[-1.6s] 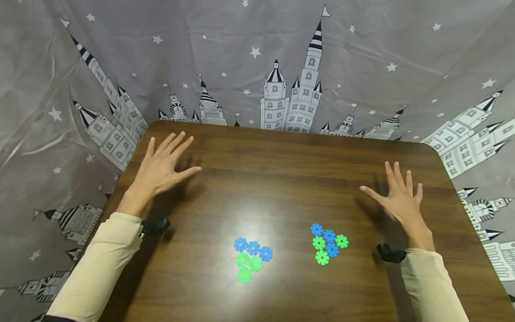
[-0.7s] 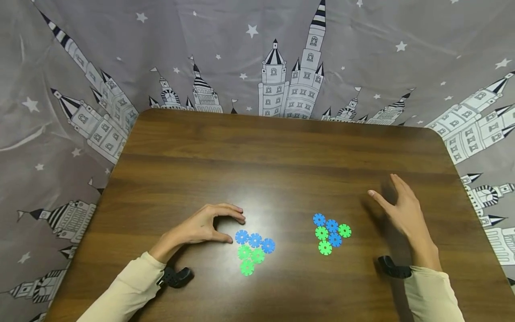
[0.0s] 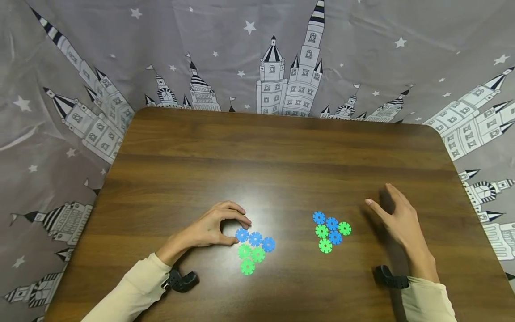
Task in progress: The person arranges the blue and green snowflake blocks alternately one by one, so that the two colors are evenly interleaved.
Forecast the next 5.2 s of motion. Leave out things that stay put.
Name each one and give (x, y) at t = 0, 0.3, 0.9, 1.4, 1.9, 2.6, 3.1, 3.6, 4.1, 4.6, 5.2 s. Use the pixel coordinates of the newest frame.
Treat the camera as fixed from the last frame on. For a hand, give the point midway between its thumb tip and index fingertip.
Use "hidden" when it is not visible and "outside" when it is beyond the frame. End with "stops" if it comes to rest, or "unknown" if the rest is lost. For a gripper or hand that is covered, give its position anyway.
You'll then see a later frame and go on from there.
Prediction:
blue snowflake block: (242, 235) (241, 231) (229, 197) (219, 170) stops
left hand: (235, 234) (233, 229) (220, 194) (209, 168) stops
right hand: (369, 191) (369, 190) (367, 193) (362, 196) (349, 196) (291, 219) (247, 240) (245, 255) stops

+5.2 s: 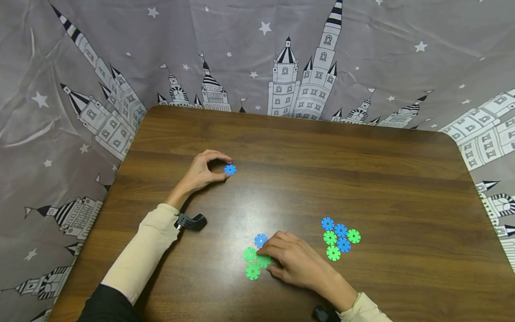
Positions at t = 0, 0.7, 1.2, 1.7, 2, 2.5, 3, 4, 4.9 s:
green snowflake block: (264, 261) (264, 263) (265, 261) (261, 264) (261, 264) (263, 264) (262, 249) (250, 203) (243, 174)
right hand: (253, 260) (253, 262) (254, 261) (254, 264) (254, 264) (254, 263) (251, 251) (238, 203) (232, 174)

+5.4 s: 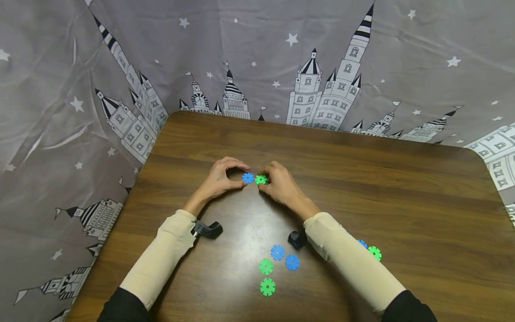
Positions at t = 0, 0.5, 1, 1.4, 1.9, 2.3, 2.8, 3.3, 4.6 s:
left hand: (239, 176) (239, 176) (239, 176) (239, 177) (242, 178) (249, 180) stops
right hand: (250, 180) (249, 179) (250, 179) (260, 186) (269, 225) (272, 245) (269, 250) (269, 250) (267, 243)

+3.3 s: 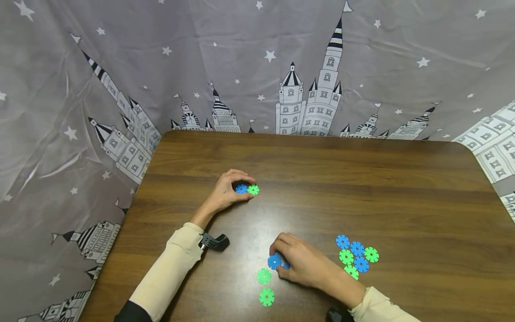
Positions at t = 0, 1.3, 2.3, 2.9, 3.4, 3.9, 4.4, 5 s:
blue snowflake block: (274, 261) (273, 255) (272, 226) (269, 209) (267, 200) (266, 194) stops
right hand: (265, 260) (263, 254) (261, 225) (258, 210) (256, 200) (256, 195) stops

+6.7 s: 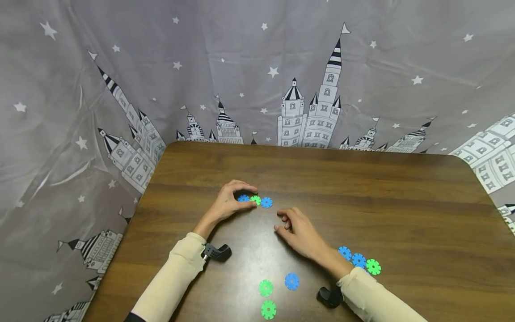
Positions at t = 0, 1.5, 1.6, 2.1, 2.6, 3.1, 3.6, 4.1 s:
green snowflake block: (266, 288) (266, 288) (266, 290) (269, 289) (268, 281) (270, 273) (272, 262) (275, 249)
left hand: (247, 198) (259, 201) stops
right hand: (267, 220) (256, 286) (256, 288) (259, 290) (258, 281) (260, 271) (261, 262) (263, 249)

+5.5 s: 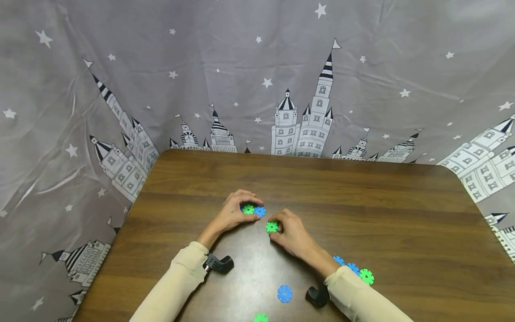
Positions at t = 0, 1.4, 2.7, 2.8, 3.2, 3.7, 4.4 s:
green snowflake block: (272, 227) (273, 214) stops
right hand: (261, 227) (262, 215) (261, 212) (261, 212) (260, 212) (261, 212) (258, 260)

